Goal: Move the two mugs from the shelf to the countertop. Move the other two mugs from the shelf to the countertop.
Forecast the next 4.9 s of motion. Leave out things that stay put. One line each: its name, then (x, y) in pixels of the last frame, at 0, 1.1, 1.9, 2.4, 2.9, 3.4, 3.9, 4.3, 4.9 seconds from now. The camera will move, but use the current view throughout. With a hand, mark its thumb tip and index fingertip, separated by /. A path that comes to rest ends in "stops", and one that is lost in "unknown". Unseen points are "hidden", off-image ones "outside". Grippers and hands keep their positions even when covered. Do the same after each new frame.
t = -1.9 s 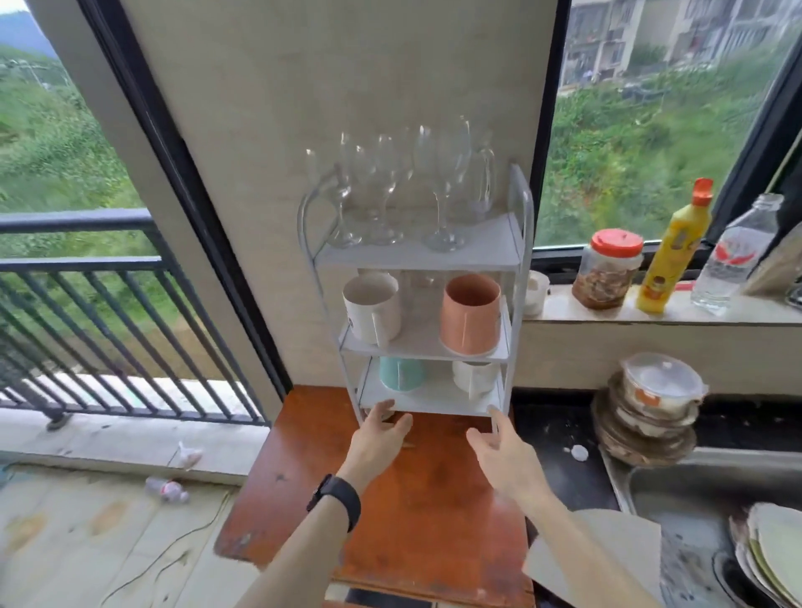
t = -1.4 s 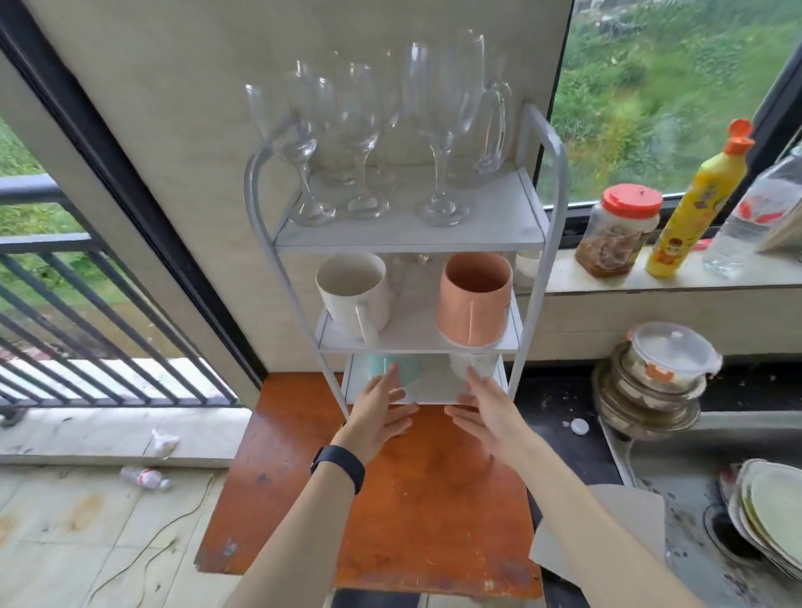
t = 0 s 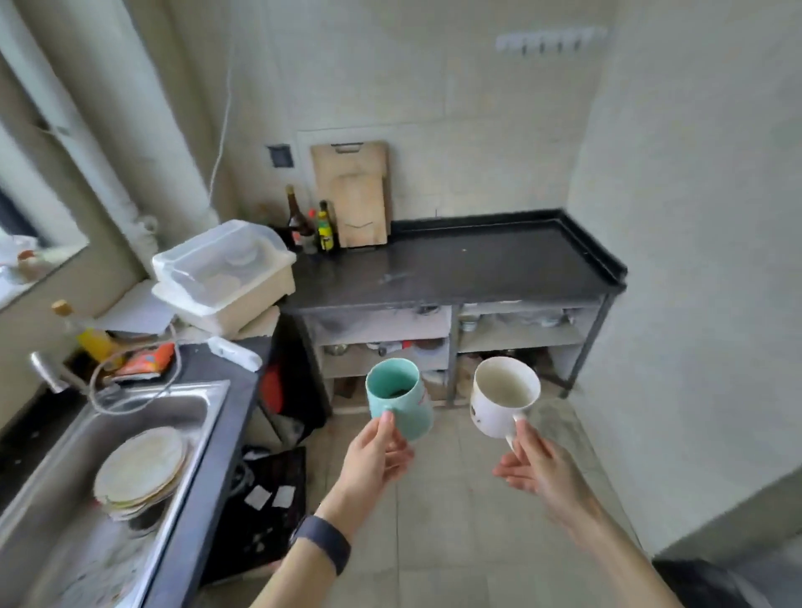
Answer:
teal mug: (399, 395) (548, 244) (544, 237) (543, 228) (537, 214) (537, 216) (537, 216) hidden hidden
white mug with small print: (504, 396) (608, 246) (578, 229) (569, 217) (559, 203) (559, 199) (572, 163) hidden hidden
left hand: (391, 413)/(396, 433) (543, 247)/(547, 258) (547, 241)/(553, 248) (546, 233)/(552, 238) (540, 218)/(545, 225) (543, 218)/(540, 221) (487, 217)/(475, 213) (416, 264)/(385, 257) (251, 480)/(120, 539)
right hand: (519, 424)/(510, 451) (615, 260)/(607, 274) (584, 244)/(578, 254) (573, 234)/(570, 237) (563, 219)/(558, 224) (563, 210)/(559, 221) (519, 197)/(509, 196) (436, 230)/(415, 223) (266, 332)/(199, 333)

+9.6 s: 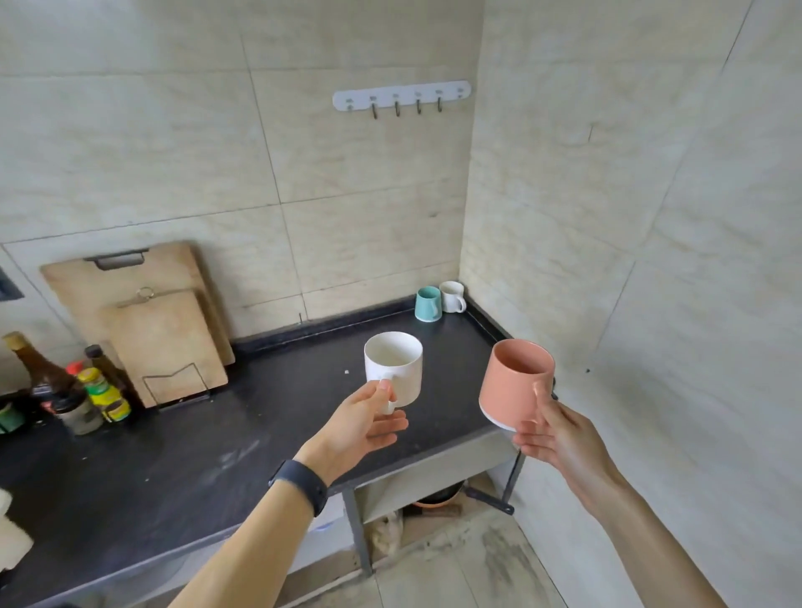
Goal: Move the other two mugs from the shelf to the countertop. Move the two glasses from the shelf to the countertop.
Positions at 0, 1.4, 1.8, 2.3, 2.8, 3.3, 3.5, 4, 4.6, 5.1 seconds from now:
white mug: (393, 369) (446, 322) stops
salmon pink mug: (516, 384) (480, 323) (470, 317) stops
left hand: (387, 384)/(397, 405) (451, 327)/(457, 331) (453, 323)/(458, 329) (457, 325)/(455, 332) (401, 306)/(396, 308) (277, 392)/(250, 389) (213, 556)/(157, 555) unknown
right hand: (538, 386)/(523, 411) (484, 318)/(479, 334) (477, 313)/(472, 324) (475, 315)/(478, 324) (441, 289)/(438, 296) (314, 337)/(295, 337) (261, 428)/(228, 433) unknown

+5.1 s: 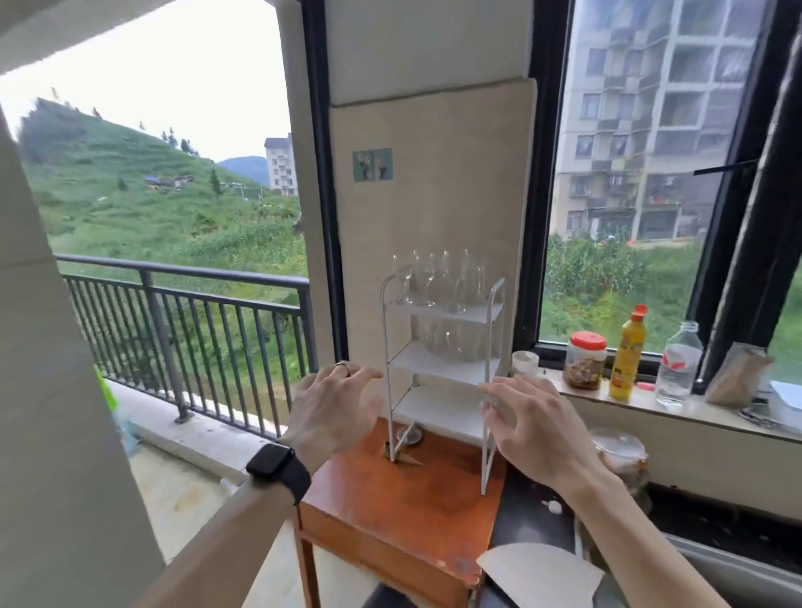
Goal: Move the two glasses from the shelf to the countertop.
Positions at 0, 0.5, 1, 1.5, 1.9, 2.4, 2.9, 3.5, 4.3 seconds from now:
checker-patterned glass cup: (435, 336) (435, 336) (435, 336) (423, 338) (417, 331) (418, 339) (578, 447) hidden hidden
ribbed glass cup: (467, 342) (467, 342) (467, 342) (455, 347) (448, 343) (453, 353) (704, 549) hidden hidden
left hand: (382, 391)/(383, 367) (412, 359)/(415, 350) (432, 344)/(434, 341) (421, 346)/(427, 354) (421, 334)/(428, 346) (417, 352)/(419, 365) (578, 479)/(575, 500) unknown
right hand: (486, 407)/(479, 386) (448, 375)/(449, 363) (440, 350)/(446, 337) (436, 344)/(438, 352) (437, 333)/(430, 348) (452, 355)/(442, 370) (703, 578)/(663, 590) unknown

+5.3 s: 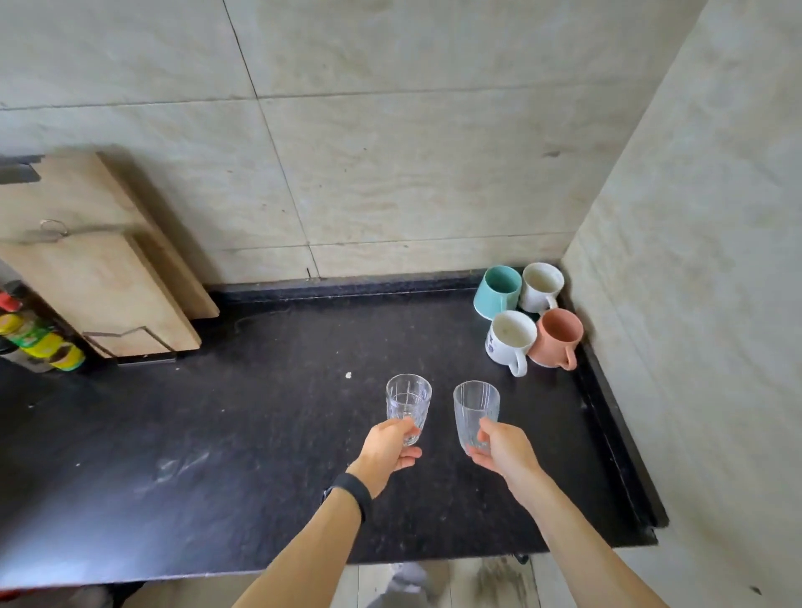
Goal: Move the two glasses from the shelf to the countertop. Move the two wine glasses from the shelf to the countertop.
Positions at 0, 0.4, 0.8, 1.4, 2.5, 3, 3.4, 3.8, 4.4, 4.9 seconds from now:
checker-patterned glass cup: (407, 404) (412, 340) (417, 306) (424, 288) stops
ribbed glass cup: (476, 412) (462, 339) (457, 305) (459, 287) stops
left hand: (409, 421)/(417, 430) (414, 360)/(423, 364) (419, 318)/(430, 326) (430, 296)/(431, 311) outside unknown
right hand: (483, 425)/(478, 439) (464, 350)/(456, 362) (461, 315)/(452, 324) (460, 290)/(455, 303) (197, 531)/(168, 490) unknown

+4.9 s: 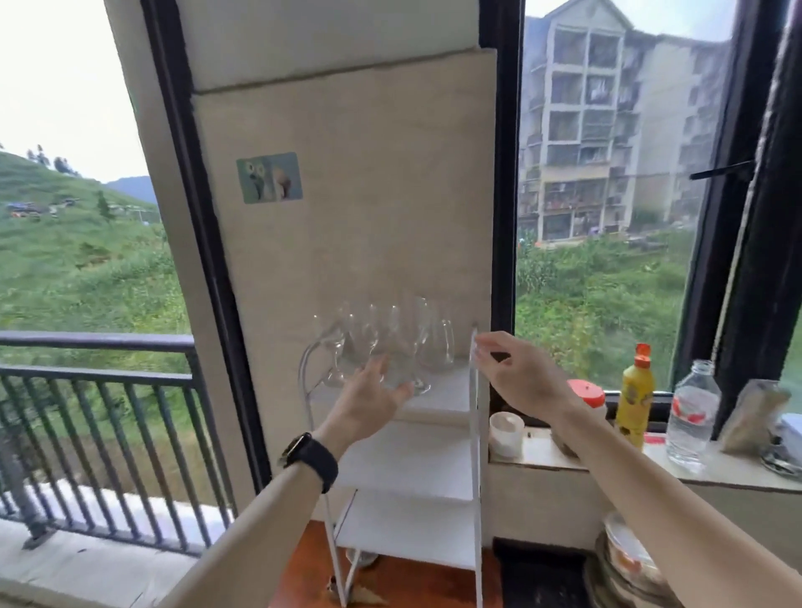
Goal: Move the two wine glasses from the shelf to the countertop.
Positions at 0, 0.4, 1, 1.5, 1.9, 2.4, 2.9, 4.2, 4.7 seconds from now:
stemmed wine glass: (411, 341) (412, 334) (379, 303) (586, 312) hidden hidden hidden hidden hidden
tall clear glass mug: (437, 342) (441, 335) (437, 317) (739, 387) hidden hidden hidden hidden hidden
left hand: (413, 383)/(393, 354) (424, 343)/(406, 329) (387, 305)/(376, 295) (610, 332)/(585, 298) unknown
right hand: (475, 351)/(472, 339) (441, 312)/(439, 324) (451, 305)/(446, 318) outside/(800, 433) unknown

